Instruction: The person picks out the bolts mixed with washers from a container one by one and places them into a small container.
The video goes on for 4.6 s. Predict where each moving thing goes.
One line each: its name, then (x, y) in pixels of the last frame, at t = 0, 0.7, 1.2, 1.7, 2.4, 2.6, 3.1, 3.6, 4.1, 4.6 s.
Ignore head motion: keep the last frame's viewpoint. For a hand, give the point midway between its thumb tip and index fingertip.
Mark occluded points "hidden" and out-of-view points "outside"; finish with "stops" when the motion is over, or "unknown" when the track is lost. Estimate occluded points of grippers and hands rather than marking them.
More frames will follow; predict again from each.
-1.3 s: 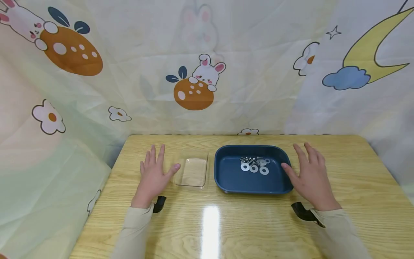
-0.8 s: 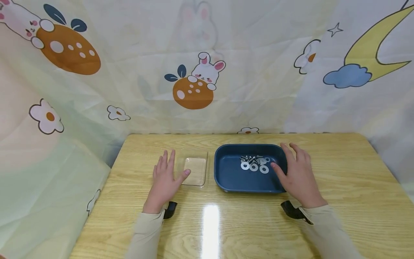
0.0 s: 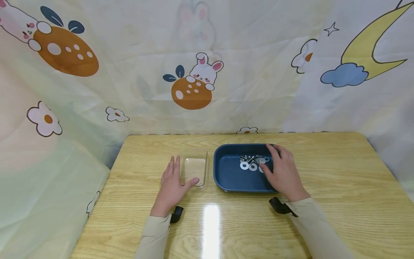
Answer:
right hand: (266, 155) (259, 158) (258, 162) (257, 164) (260, 165) (261, 165) (263, 167) (265, 170) (263, 162) (258, 162)

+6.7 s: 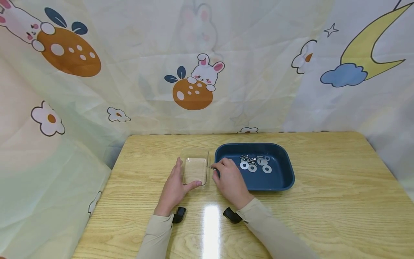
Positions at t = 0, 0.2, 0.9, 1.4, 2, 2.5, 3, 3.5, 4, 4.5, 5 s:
small silver bolt: (212, 168) (208, 169) (205, 172) (201, 176) (199, 172) stops
right hand: (214, 170) (212, 171) (207, 173) (206, 174) (211, 172) (220, 168) (230, 165) (236, 164) (240, 162) (243, 160) (245, 159)

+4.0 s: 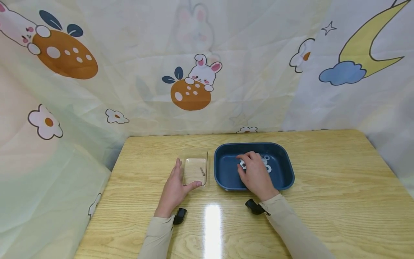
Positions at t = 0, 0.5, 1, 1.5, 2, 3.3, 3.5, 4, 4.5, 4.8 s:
small silver bolt: hidden hidden hidden hidden hidden (251, 162) (250, 161) (250, 158) (245, 158) (240, 158)
right hand: (239, 163) (242, 160) (244, 159) (246, 161) (250, 161) (255, 164) (253, 163) (252, 159) (247, 158) (242, 159)

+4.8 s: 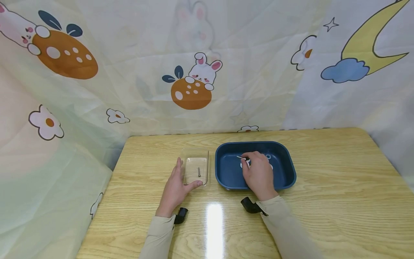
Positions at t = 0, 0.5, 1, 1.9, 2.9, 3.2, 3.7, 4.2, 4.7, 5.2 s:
small silver bolt: (241, 158) (232, 159) (221, 163) (204, 175) (203, 178) (188, 183) stops
right hand: (243, 159) (233, 161) (222, 164) (204, 175) (202, 179) (203, 178) (207, 174) (209, 173) (220, 168) (228, 164)

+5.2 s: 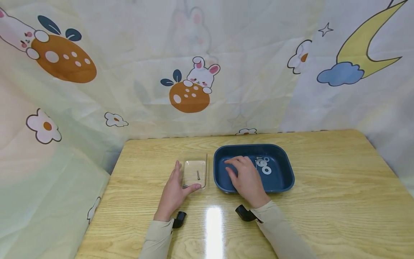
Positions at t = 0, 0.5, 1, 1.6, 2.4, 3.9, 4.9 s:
right hand: (227, 167) (236, 164) (243, 164) (248, 165) (251, 167) (254, 167) (250, 161)

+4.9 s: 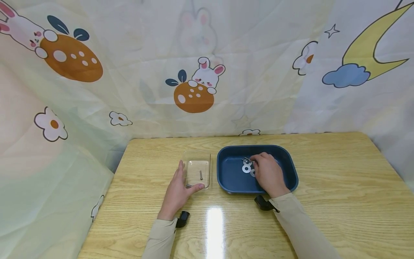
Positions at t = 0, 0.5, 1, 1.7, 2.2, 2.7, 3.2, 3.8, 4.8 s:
small silver bolt: (252, 162) (248, 161) (243, 162) (231, 165) (221, 168) (214, 170) (208, 173) (204, 177) (201, 180)
right hand: (254, 162) (248, 162) (242, 163) (230, 166) (221, 169) (213, 171) (207, 175) (205, 179) (204, 179)

